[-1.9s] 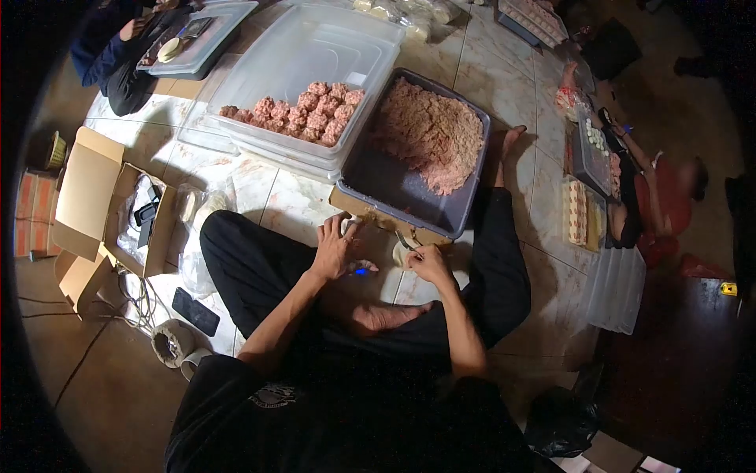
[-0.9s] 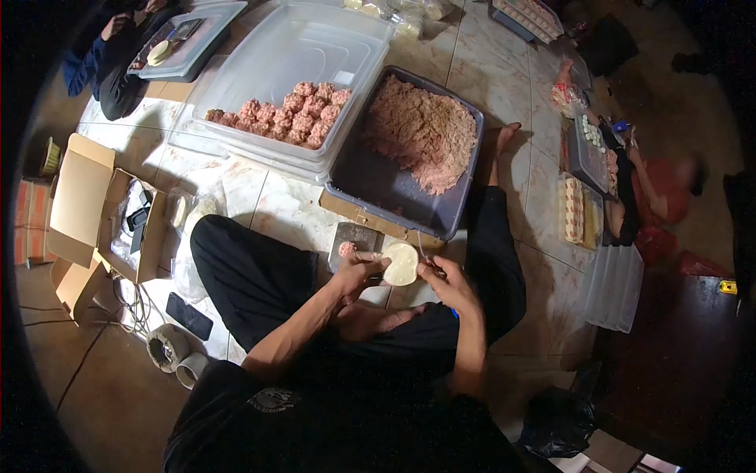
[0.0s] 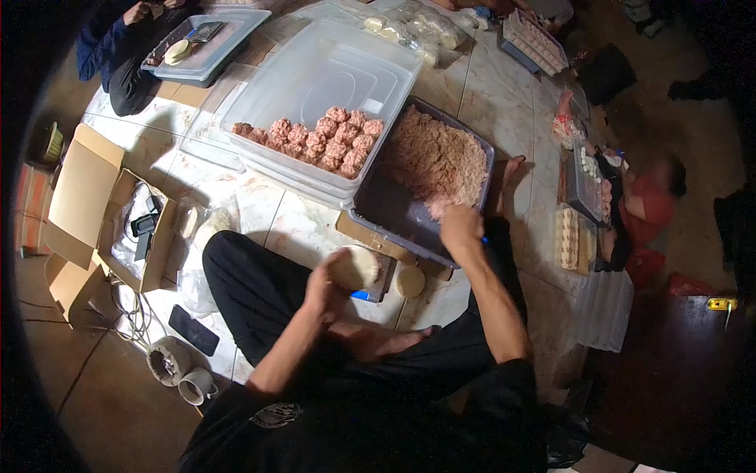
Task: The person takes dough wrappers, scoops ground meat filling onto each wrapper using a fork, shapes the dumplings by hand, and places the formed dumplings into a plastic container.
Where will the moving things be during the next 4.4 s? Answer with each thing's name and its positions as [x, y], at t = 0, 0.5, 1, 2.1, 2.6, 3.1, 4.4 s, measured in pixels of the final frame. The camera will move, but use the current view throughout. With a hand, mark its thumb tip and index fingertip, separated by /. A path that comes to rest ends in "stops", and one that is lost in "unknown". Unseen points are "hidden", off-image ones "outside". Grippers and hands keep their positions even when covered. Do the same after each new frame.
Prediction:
metal fork with blue handle: [477, 234] [435, 221] [429, 263] [414, 263] [396, 270] [445, 254] [519, 280]
dough wrapper / meat dumpling: [353, 268] [370, 257] [387, 236] [366, 243] [357, 249] [391, 252] [440, 298]
left hand: [338, 252]/[353, 250] [362, 246]/[376, 244] [401, 235]/[394, 232] [335, 216]/[378, 221] [328, 216]/[373, 230] [363, 239]/[381, 244] [434, 280]/[429, 269]
right hand: [445, 215]/[447, 216] [439, 222]/[441, 222] [433, 253]/[434, 252] [421, 265]/[427, 265] [395, 271]/[400, 271] [423, 263]/[433, 246] [470, 291]/[472, 280]

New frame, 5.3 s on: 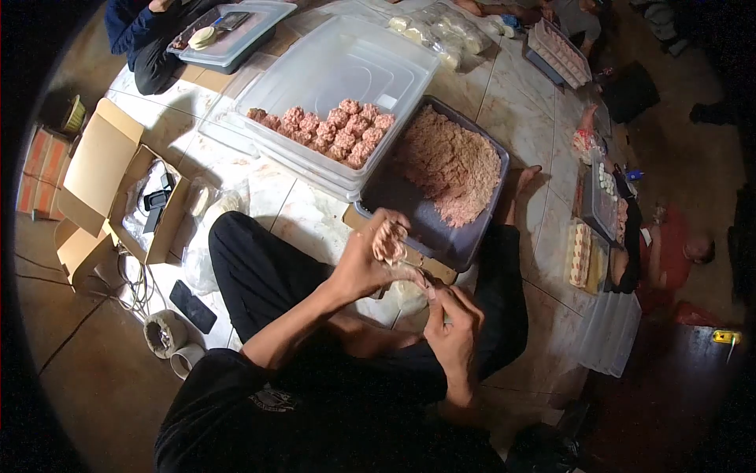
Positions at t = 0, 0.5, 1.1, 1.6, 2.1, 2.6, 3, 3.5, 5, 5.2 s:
metal fork with blue handle: [430, 287] [446, 285] [445, 271] [444, 261] [443, 265] [447, 244] [427, 221] stops
meat dumpling: [366, 269] [366, 269] [366, 269] [366, 269] [366, 269] [366, 269] [366, 269] [352, 163] [321, 110] [321, 110]
dough wrapper / meat dumpling: [389, 242] [383, 250] [382, 240] [384, 244] [385, 244] [328, 239] [304, 248] [371, 266] [312, 88] [305, 102]
left hand: [422, 269]/[401, 226] [420, 275]/[402, 248] [410, 260]/[395, 240] [407, 262]/[401, 245] [416, 260]/[401, 250] [364, 246]/[347, 247] [334, 237]/[313, 252] [371, 275]/[372, 264] [323, 225]/[326, 237] [322, 225]/[324, 236]
right hand: [435, 295]/[436, 286] [444, 296]/[442, 283] [448, 284]/[447, 285] [467, 271]/[464, 272] [462, 277]/[459, 275] [457, 247]/[458, 254] [367, 277]/[368, 253] [359, 176]/[351, 157] [297, 94]/[304, 82] [270, 84]/[300, 92]

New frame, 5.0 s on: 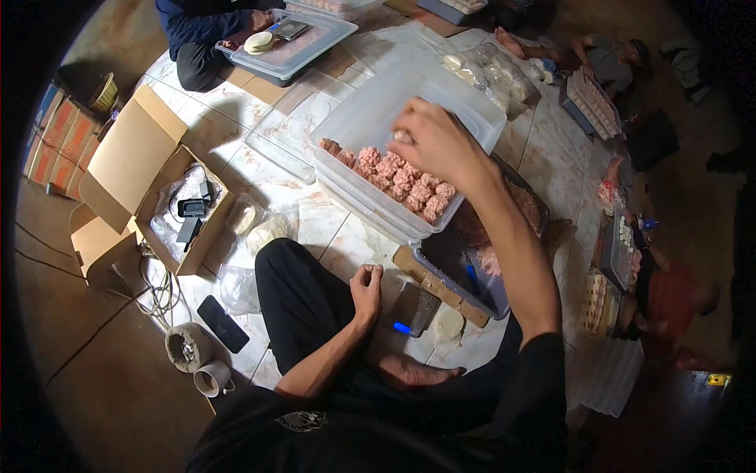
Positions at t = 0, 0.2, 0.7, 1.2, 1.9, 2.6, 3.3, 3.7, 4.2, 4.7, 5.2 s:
metal fork with blue handle: [469, 267] [469, 267] [469, 267] [468, 263] hidden hidden hidden [490, 296] [500, 280] [462, 295] [445, 312]
dough wrapper / meat dumpling: [403, 137] [381, 143] stops
dough wrapper / meat dumpling: hidden hidden hidden [458, 323] [420, 310] [410, 308] [409, 305] [444, 269] [404, 271] [408, 272] [402, 288]
left hand: [378, 265]/[379, 277] [377, 264]/[377, 276] [442, 331]/[446, 319] [463, 357]/[462, 348] [416, 297]/[426, 297] [406, 293]/[421, 297] [402, 291]/[418, 294] [455, 270]/[454, 266] [426, 267]/[418, 273] [383, 252]/[415, 262] [386, 261]/[420, 277]
right hand: [391, 142]/[396, 129] [351, 118]/[376, 130] [474, 184]/[476, 170] [470, 272]/[477, 268] [493, 277]/[492, 278] [494, 274]/[494, 275] [493, 277]/[493, 274] [497, 307]/[493, 307] [497, 289]/[502, 289] [469, 302]/[469, 305] [449, 315]/[450, 322]

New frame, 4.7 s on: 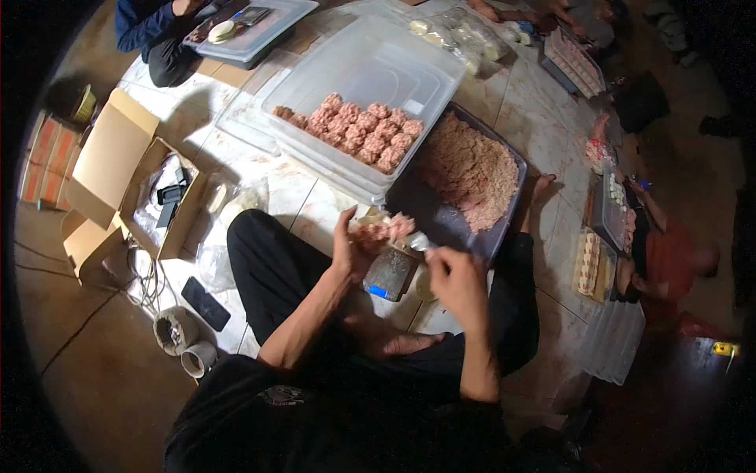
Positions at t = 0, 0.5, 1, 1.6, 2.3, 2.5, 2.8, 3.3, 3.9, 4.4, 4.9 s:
metal fork with blue handle: [423, 246] [407, 265] [457, 242] [443, 271] [459, 276] [451, 287] [455, 284] [463, 280] [427, 280] [503, 253] [433, 261]
dough wrapper / meat dumpling: [372, 229] [365, 245] [374, 249] [414, 246] [416, 256] [422, 269] [424, 273] [419, 246] [411, 256] [409, 253] [412, 245]
left hand: [345, 211]/[379, 219] [346, 218]/[383, 233] [360, 210]/[394, 226] [430, 253]/[430, 233] [443, 271]/[432, 228] [443, 282]/[436, 266] [450, 288]/[434, 270] [449, 278]/[428, 261] [420, 274]/[412, 265] [422, 268]/[411, 258] [418, 257]/[406, 251]
right hand: [431, 253]/[435, 257] [412, 269]/[416, 277] [434, 249]/[443, 243] [442, 273]/[441, 271] [466, 287]/[464, 280] [447, 295]/[444, 294] [449, 297]/[449, 290] [466, 298]/[466, 290] [440, 296]/[445, 298] [512, 261]/[504, 262] [442, 268]/[448, 276]

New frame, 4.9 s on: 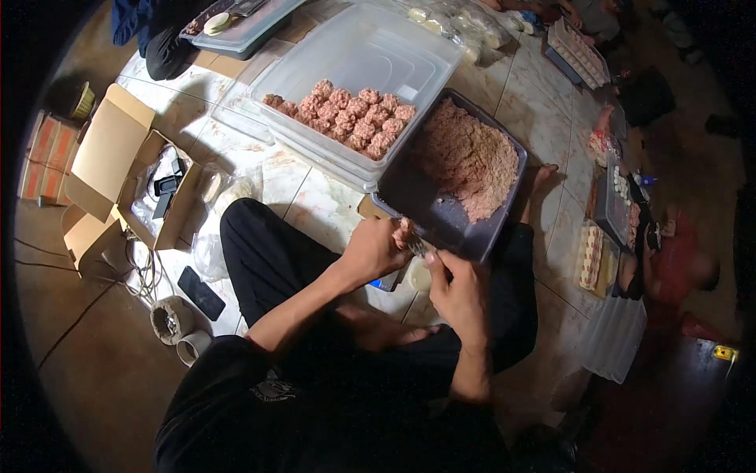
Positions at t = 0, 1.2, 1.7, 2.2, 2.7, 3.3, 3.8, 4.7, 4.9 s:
metal fork with blue handle: [423, 250] [446, 242] [420, 265] [464, 260] [417, 268] [420, 268] [427, 267] [439, 276] [467, 288]
dough wrapper / meat dumpling: [403, 233] [394, 218] [405, 238] [387, 230] [400, 243] [409, 245] [407, 249] [385, 259] hidden
dough wrapper / meat dumpling: hidden hidden hidden hidden hidden hidden hidden [421, 273] [368, 245]
left hand: [409, 246]/[397, 239] [418, 243]/[400, 236] [407, 251]/[401, 236] [419, 248]/[402, 232] [415, 243]/[398, 233] [416, 257]/[407, 247] [402, 259]/[402, 246] [387, 275]/[386, 247] [388, 263]/[375, 227]
right hand: [432, 258]/[438, 265] [454, 247]/[457, 251] [431, 265]/[440, 277] [476, 269]/[480, 283] [440, 277]/[440, 282] [438, 279]/[444, 283] [445, 276]/[444, 280] [436, 285]/[443, 285] [461, 294]/[466, 293]

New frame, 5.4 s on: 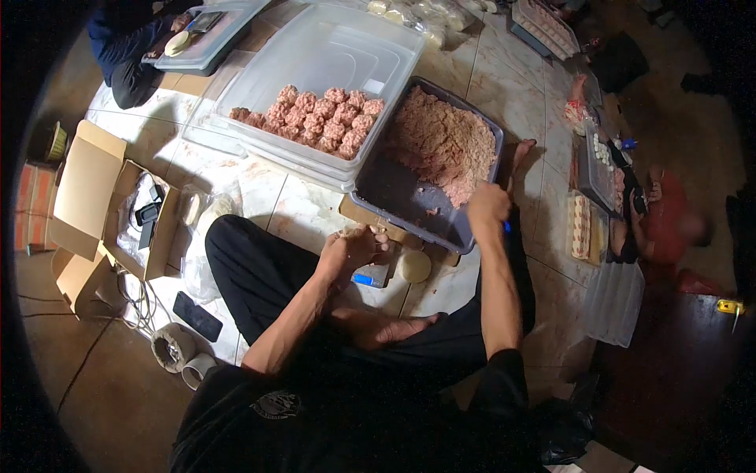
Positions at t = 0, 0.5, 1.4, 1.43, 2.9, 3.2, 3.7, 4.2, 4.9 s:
metal fork with blue handle: [503, 220] [491, 206] [467, 182] [457, 181] [325, 222] [334, 225] [383, 251] [438, 213] [382, 232]
dough wrapper / meat dumpling: [360, 242] [353, 241] [368, 222] [365, 224] [301, 231] [292, 230] [342, 245] [330, 245] [357, 227]
left hand: [360, 226]/[373, 229] [356, 225]/[363, 225] [353, 197]/[371, 207] [348, 199]/[371, 207] [283, 191]/[308, 216] [264, 190]/[302, 208] [314, 212]/[352, 230] [311, 216]/[345, 229] [328, 194]/[373, 209]
right hand: [477, 192]/[477, 196] [458, 182]/[466, 180] [462, 191]/[465, 193] [458, 190]/[461, 192] [330, 230]/[331, 227] [345, 230]/[349, 234] [396, 257]/[397, 259] [444, 217]/[449, 211] [389, 235]/[394, 235]

